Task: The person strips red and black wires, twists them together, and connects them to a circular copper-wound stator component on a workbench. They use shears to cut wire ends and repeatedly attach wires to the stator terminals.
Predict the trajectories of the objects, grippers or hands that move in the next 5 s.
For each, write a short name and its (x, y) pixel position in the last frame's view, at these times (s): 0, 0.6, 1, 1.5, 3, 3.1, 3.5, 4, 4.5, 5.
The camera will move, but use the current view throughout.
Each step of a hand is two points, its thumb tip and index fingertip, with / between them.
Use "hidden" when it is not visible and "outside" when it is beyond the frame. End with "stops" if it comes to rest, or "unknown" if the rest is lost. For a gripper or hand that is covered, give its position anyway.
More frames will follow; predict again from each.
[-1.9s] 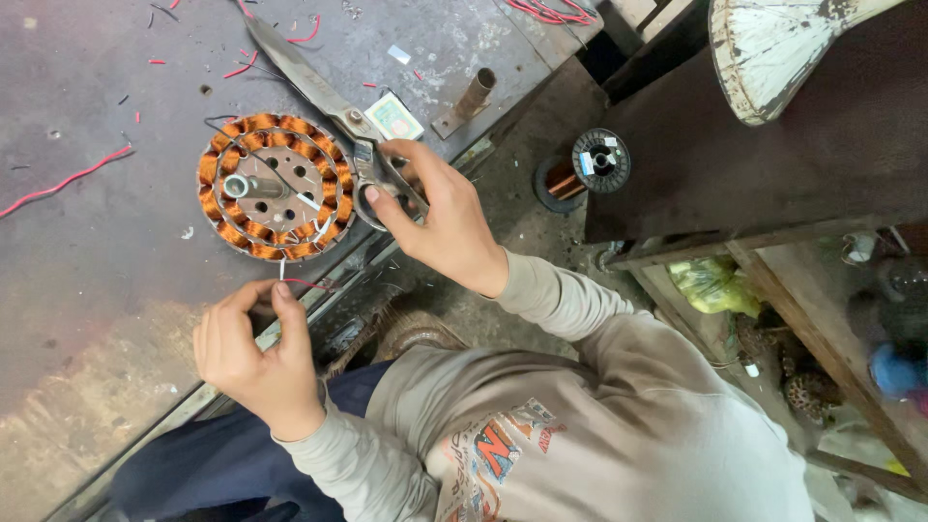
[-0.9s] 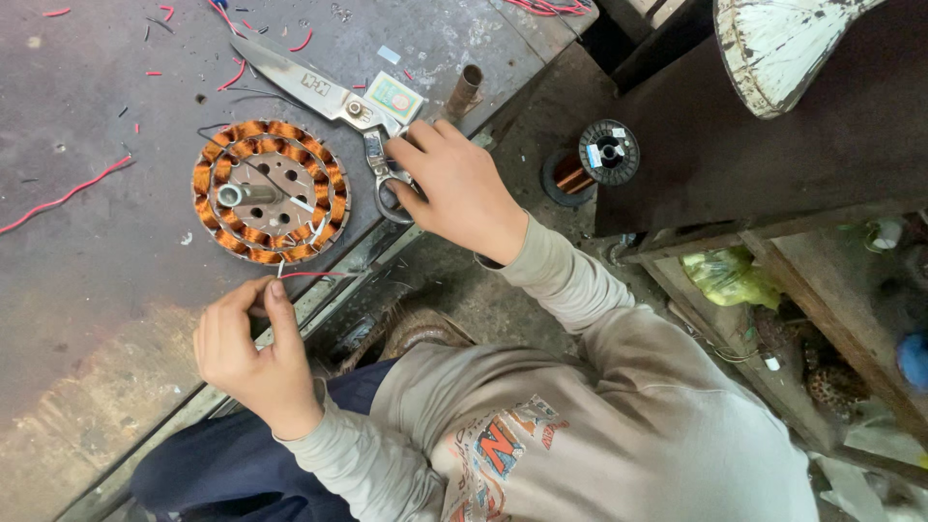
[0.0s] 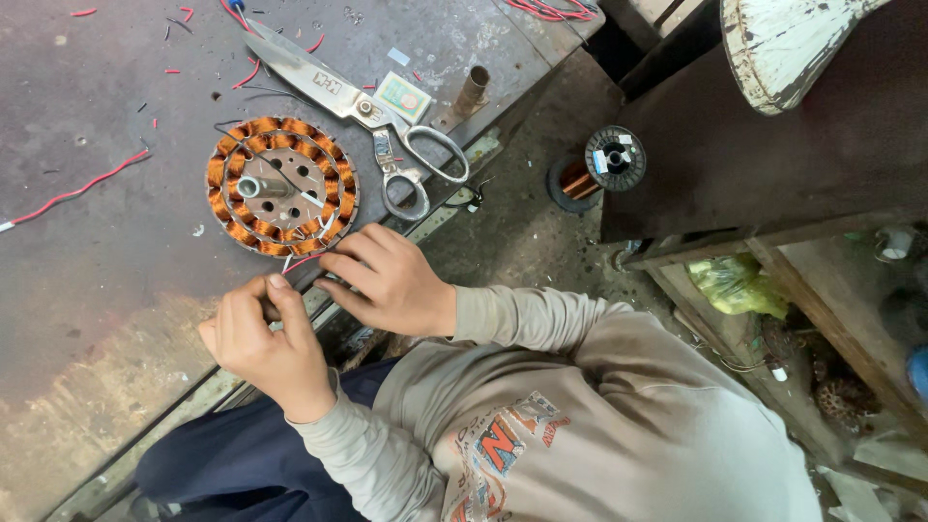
red wire with white sleeve: (302, 262) (308, 265) (312, 265) (313, 270) (308, 256) (307, 256) (302, 259) (309, 260) (326, 255) (332, 257)
left hand: (274, 275)/(277, 290) (274, 273)/(267, 277) (279, 271)/(272, 276) (291, 270)/(275, 263) (289, 268)/(270, 265) (291, 268)/(270, 264) (296, 266)/(276, 264) (301, 269)/(278, 265) (293, 273)/(282, 261) (302, 270)/(286, 268)
right hand: (325, 286)/(326, 259) (347, 279)/(351, 247) (348, 285)/(351, 272) (348, 288)/(334, 271) (323, 261)/(303, 248) (314, 263)/(297, 251) (312, 267)/(291, 260) (316, 264)/(293, 256) (333, 256)/(314, 249) (338, 259)/(320, 252)

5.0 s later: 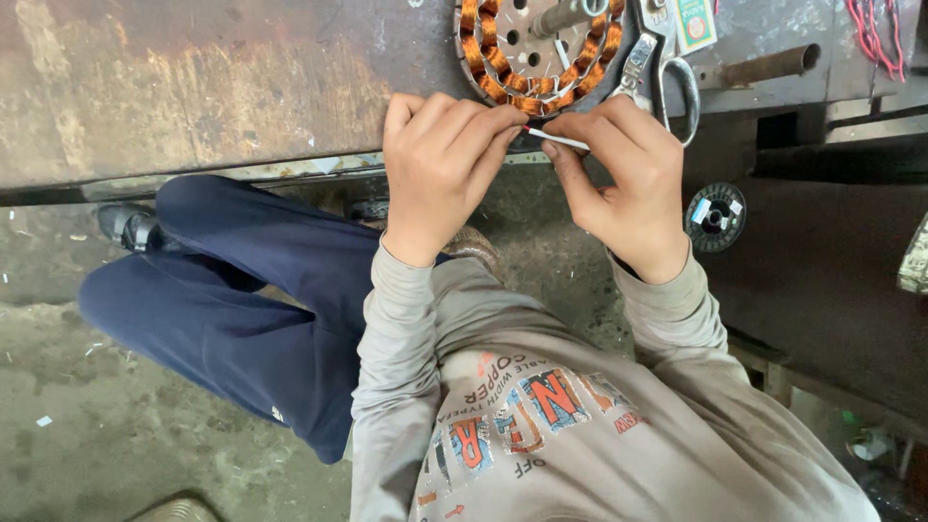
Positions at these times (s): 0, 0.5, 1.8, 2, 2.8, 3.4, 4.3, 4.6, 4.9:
red wire with white sleeve: (560, 139) (537, 128) (537, 115) (561, 130) (564, 163) (476, 187) (488, 183) (481, 186) (487, 164)
left hand: (517, 129)/(512, 115) (516, 130)/(516, 110) (496, 121)/(500, 80) (498, 124)/(503, 80) (495, 122)/(498, 77) (499, 128)/(501, 77) (502, 125)/(495, 70) (509, 120)/(491, 63) (511, 118)/(490, 62)
right hand: (554, 145)/(556, 125) (542, 137)/(552, 124) (551, 117)/(563, 112) (548, 131)/(563, 118) (593, 171)/(598, 154) (524, 208)/(511, 181) (496, 207)/(498, 185) (485, 205)/(492, 184) (492, 186)/(501, 166)

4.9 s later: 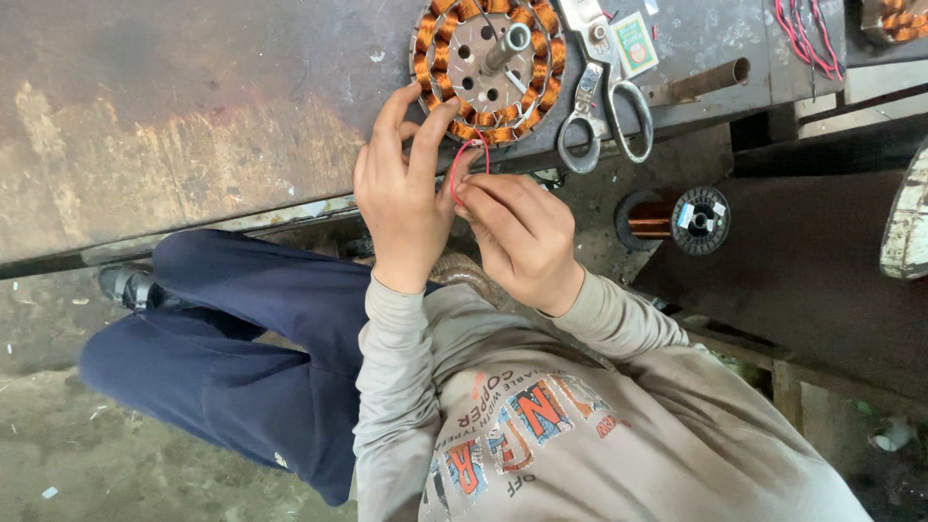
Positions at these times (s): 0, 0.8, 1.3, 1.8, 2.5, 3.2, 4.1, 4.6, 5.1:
copper-wound stator: (487, 68) (494, 60) (500, 48) (504, 38) (487, 23) (484, 2) outside (449, 15) (452, 17)
red wire with white sleeve: (454, 188) (454, 178) (504, 152) (517, 146) (509, 150) (507, 138) (492, 130) (470, 92) (444, 48)
left hand: (474, 146)/(447, 99) (476, 147)/(451, 97) (473, 156)/(457, 102) (474, 157)/(456, 102) (483, 122)/(480, 103) (479, 101)/(482, 85) (446, 81)/(443, 46) (431, 103)/(431, 72) (429, 134)/(402, 87)
right hand: (462, 208)/(466, 189) (466, 203)/(467, 183) (485, 172)/(489, 155) (499, 149)/(496, 143) (477, 150)/(479, 150) (472, 142)/(475, 141) (468, 143)/(470, 136) (465, 72)/(437, 38) (455, 19)/outside

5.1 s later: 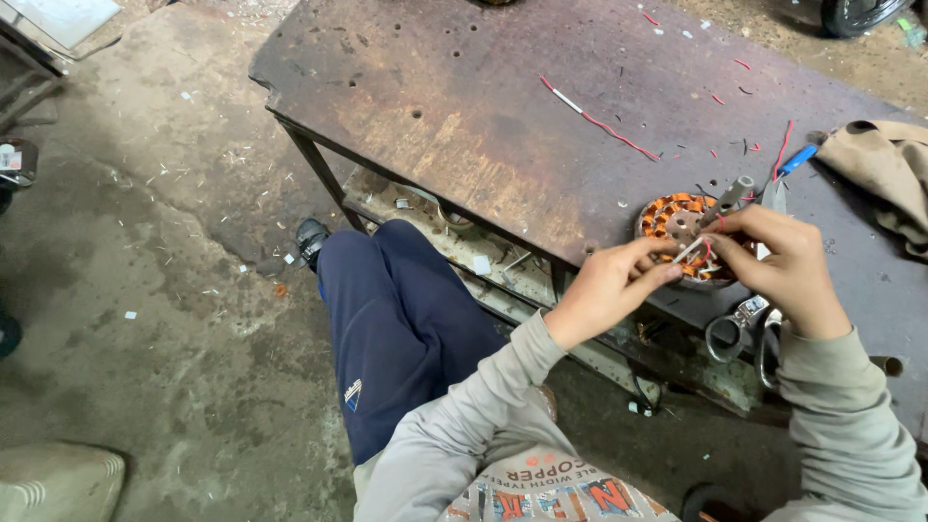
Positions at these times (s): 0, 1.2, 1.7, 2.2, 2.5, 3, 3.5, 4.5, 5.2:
red wire with white sleeve: (703, 242) (700, 245) (736, 246) (751, 254) (734, 251) (715, 247) (708, 247) (722, 272) (723, 257)
left hand: (674, 267)/(671, 241) (663, 263)/(668, 255) (668, 260)/(661, 262) (670, 260)/(658, 266) (657, 258)/(643, 267) (655, 258)/(629, 260) (654, 264)/(640, 262) (647, 284)/(641, 285) (653, 275)/(638, 274)
right hand: (711, 238)/(715, 227) (719, 240)/(725, 244) (776, 238)/(767, 246) (804, 245)/(793, 258) (789, 241)/(778, 256) (773, 239)/(769, 252) (747, 221)/(745, 232) (768, 262)/(760, 265) (751, 246)/(763, 237)

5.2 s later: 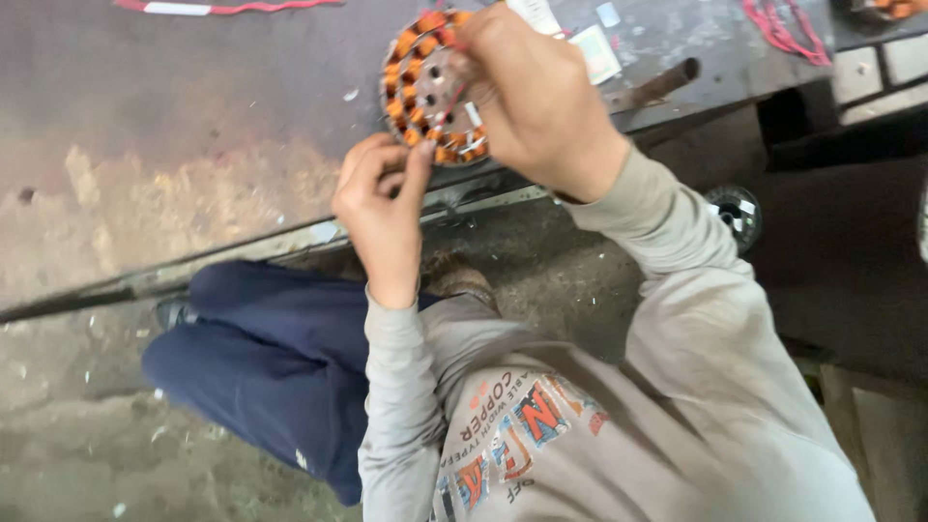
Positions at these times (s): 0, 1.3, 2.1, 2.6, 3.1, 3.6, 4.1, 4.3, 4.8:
red wire with white sleeve: (455, 90) (462, 75) (391, 58) stops
red wire with white sleeve: (229, 9) (229, 9) (229, 9) (229, 9) outside outside outside outside outside
left hand: (427, 149)/(413, 160) (430, 152)/(403, 145) (433, 157)/(402, 150) (267, 105)/(245, 83) (156, 32)/(146, 14) (238, 22)/outside outside outside outside
right hand: (464, 61)/(463, 40) (486, 19)/(498, 16) unknown

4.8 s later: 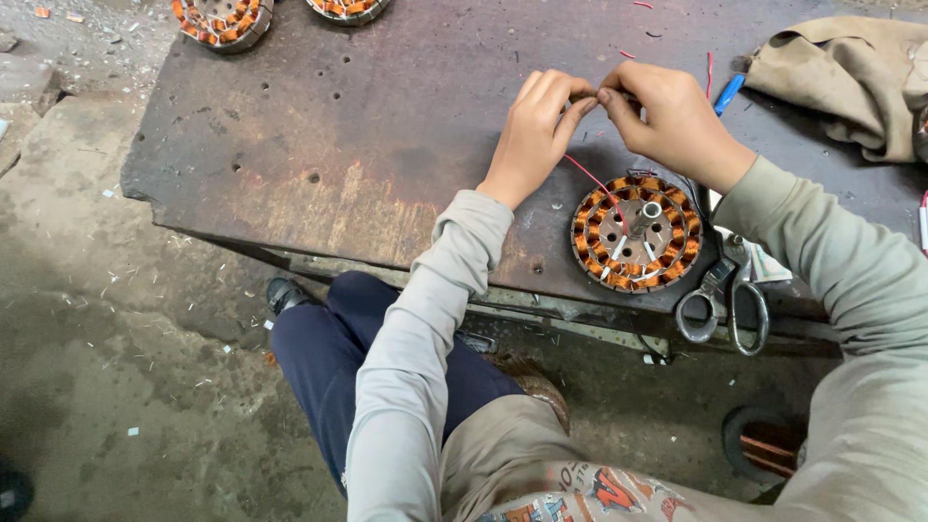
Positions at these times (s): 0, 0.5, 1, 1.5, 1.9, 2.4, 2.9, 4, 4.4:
red wire with white sleeve: (606, 94) (603, 101) (603, 99) (627, 110) (627, 102) (621, 102) (626, 98) (606, 96) (606, 97)
left hand: (590, 103)/(585, 89) (587, 111)/(585, 96) (584, 107)/(580, 93) (584, 114)/(579, 102) (582, 116)/(577, 101) (577, 116)/(571, 101) (570, 114)/(563, 101) (567, 108)/(563, 96) (567, 106)/(563, 92)
right hand: (602, 98)/(607, 93) (603, 109)/(602, 96) (601, 95)/(601, 97) (599, 112)/(610, 102) (602, 107)/(608, 103) (597, 105)/(604, 103) (594, 113)/(606, 99) (588, 109)/(598, 95) (581, 108)/(592, 107)

